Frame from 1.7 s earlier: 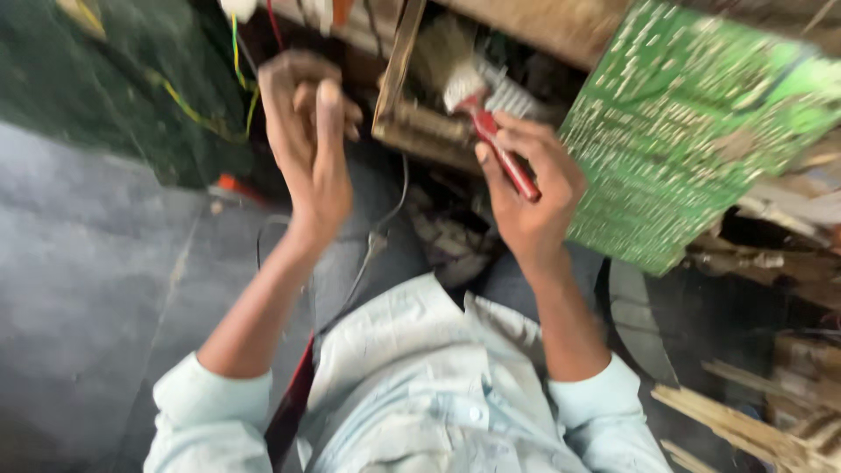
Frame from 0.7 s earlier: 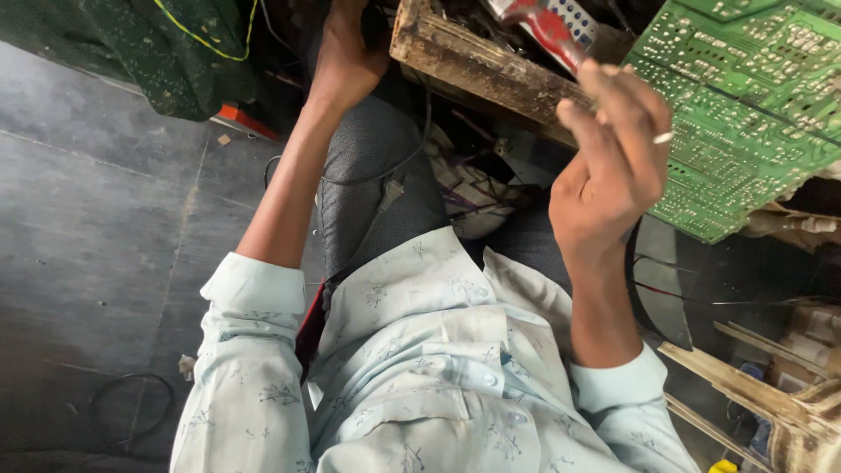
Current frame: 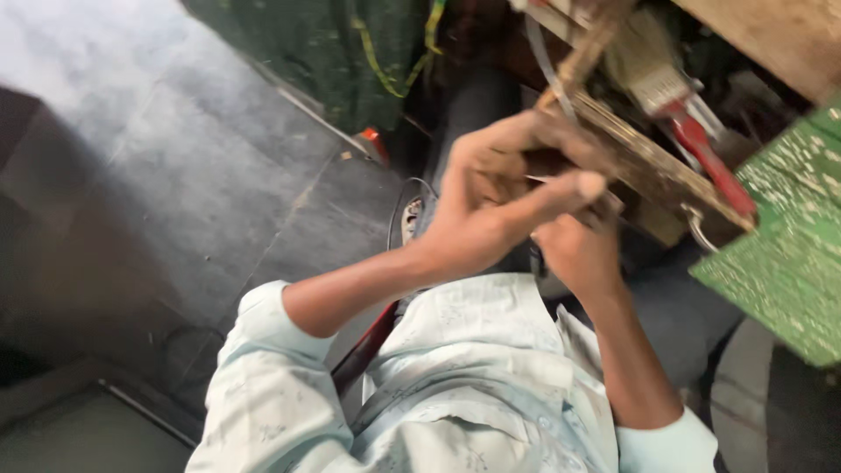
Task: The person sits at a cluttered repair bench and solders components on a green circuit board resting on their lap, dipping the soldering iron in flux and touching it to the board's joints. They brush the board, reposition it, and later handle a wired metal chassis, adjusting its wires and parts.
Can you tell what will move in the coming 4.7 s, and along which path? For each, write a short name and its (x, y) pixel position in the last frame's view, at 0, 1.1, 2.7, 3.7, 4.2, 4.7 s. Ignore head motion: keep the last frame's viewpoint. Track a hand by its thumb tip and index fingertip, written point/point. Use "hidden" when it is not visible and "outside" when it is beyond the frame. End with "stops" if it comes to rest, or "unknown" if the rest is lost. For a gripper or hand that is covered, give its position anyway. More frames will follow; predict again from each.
slim beige and black soldering pen: (559, 183) (615, 221) outside (762, 281) (823, 306) (796, 280)
round yellow flux tin: hidden hidden (784, 16) (709, 210) (731, 72) (734, 7)
left hand: (585, 181)/(588, 163) (565, 425)/(628, 451) (723, 96)/(717, 6) (689, 250)/(704, 142) (710, 107)/(693, 5) unknown
right hand: (532, 188)/(539, 187) (600, 233)/(612, 252) outside (745, 261)/(766, 243) (794, 297)/(826, 284) (753, 286)/(818, 254)

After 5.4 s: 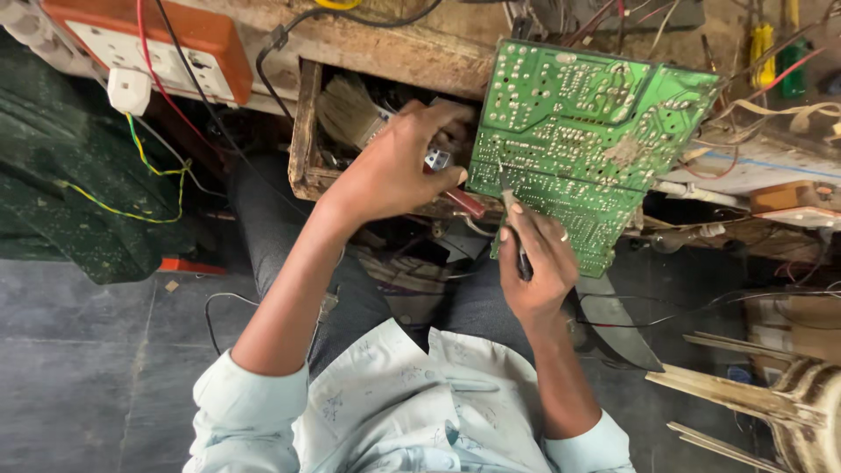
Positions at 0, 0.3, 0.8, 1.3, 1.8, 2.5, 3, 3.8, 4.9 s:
left hand: (459, 175)/(463, 122) (467, 177)/(482, 142) (467, 174)/(476, 135) (461, 172)/(460, 154) (462, 172)/(465, 151) stops
right hand: (509, 227)/(517, 205) (503, 225)/(513, 200) (504, 222)/(511, 199) (514, 226)/(524, 208) (510, 219)/(518, 201) (496, 227)/(493, 207) (506, 227)/(514, 209) (523, 223)/(526, 203) (502, 227)/(495, 214)

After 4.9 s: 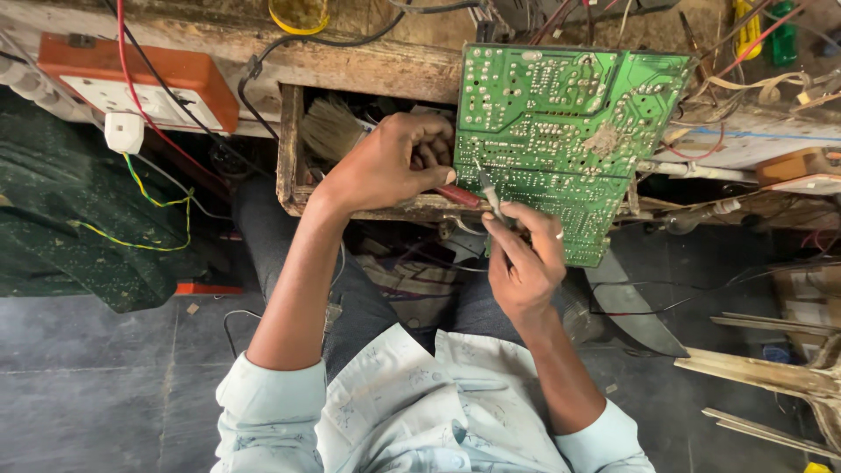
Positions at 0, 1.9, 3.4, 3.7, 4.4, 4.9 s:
black-handled soldering iron with long metal shaft: hidden hidden (840, 120) (834, 122) (839, 169) (704, 240)
left hand: (448, 176)/(449, 150) (438, 205)/(425, 150) (453, 168)/(443, 149) (444, 166)/(433, 153) (442, 163)/(447, 125) (461, 170)/(433, 80)
right hand: (498, 225)/(488, 214) outside outside outside outside (765, 269)/(758, 253)

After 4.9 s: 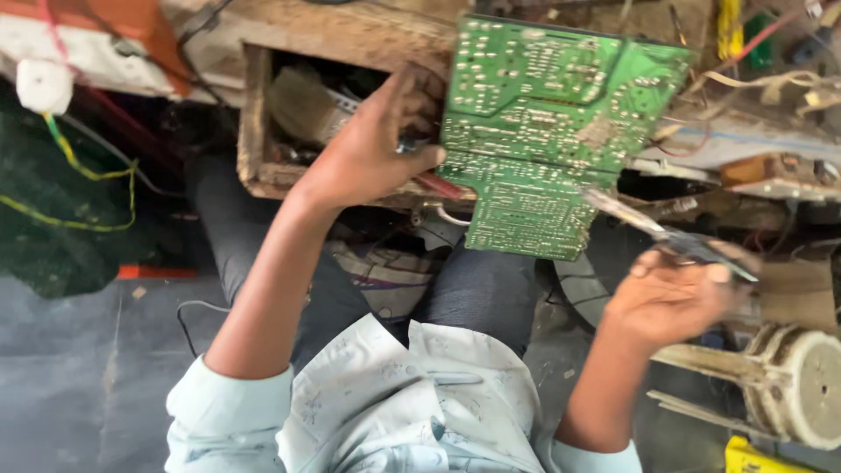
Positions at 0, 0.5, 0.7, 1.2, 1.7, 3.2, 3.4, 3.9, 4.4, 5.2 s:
black-handled soldering iron with long metal shaft: (670, 238) (587, 183) (580, 180) (572, 182) (573, 183) (567, 211) (565, 211) (535, 232) stops
left hand: (441, 156)/(415, 57) (467, 161)/(466, 138) (471, 160)/(469, 138) (468, 155)/(465, 145) (468, 155)/(465, 142) (443, 122)/(441, 116) stops
right hand: (725, 268)/(719, 252) (636, 210)/(618, 193) (629, 208)/(615, 188) (622, 209)/(612, 188) (621, 209)/(611, 188) (594, 247)/(618, 228) (591, 248)/(617, 230) (541, 273)/(568, 254) (539, 270)/(556, 241) (545, 270)/(562, 240)

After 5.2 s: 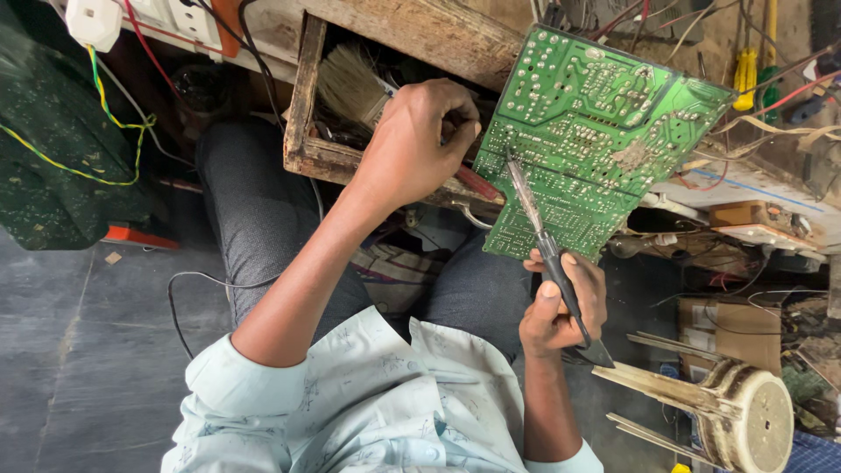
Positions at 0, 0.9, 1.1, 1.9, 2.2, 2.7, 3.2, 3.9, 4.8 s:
black-handled soldering iron with long metal shaft: (547, 244) (548, 244) (541, 245) (819, 246) (805, 198) (796, 182) (799, 182) (672, 266) (596, 224)
left hand: (472, 129)/(468, 123) (466, 129)/(465, 123) (462, 131)/(459, 125) (432, 144)/(429, 133) (421, 144)/(419, 134) (420, 144)/(419, 134) (427, 145)/(423, 136) (460, 146)/(458, 135) (480, 149)/(479, 137)
right hand: (552, 282)/(571, 255) (553, 282)/(571, 254) (550, 284)/(568, 256) (831, 269)/(837, 266) (812, 208)/(821, 209) (804, 187)/(811, 191) (809, 189)/(818, 191) (717, 299)/(713, 291) (613, 250)/(626, 231)

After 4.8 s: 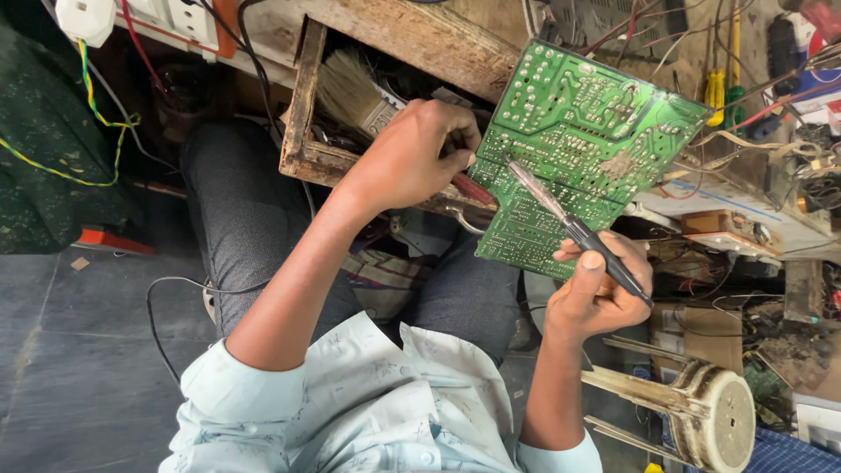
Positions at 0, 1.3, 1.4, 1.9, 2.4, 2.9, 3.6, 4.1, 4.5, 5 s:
black-handled soldering iron with long metal shaft: (578, 231) (572, 239) (574, 238) (569, 240) (567, 239) (561, 239) (559, 242) (557, 243) (566, 242) (598, 222)
right hand: (595, 256)/(607, 238) (588, 263)/(602, 246) (589, 263)/(603, 245) (586, 264)/(600, 249) (582, 264)/(597, 246) (575, 264)/(589, 247) (574, 269)/(590, 251) (570, 269)/(584, 252) (583, 272)/(594, 253) (619, 247)/(627, 228)

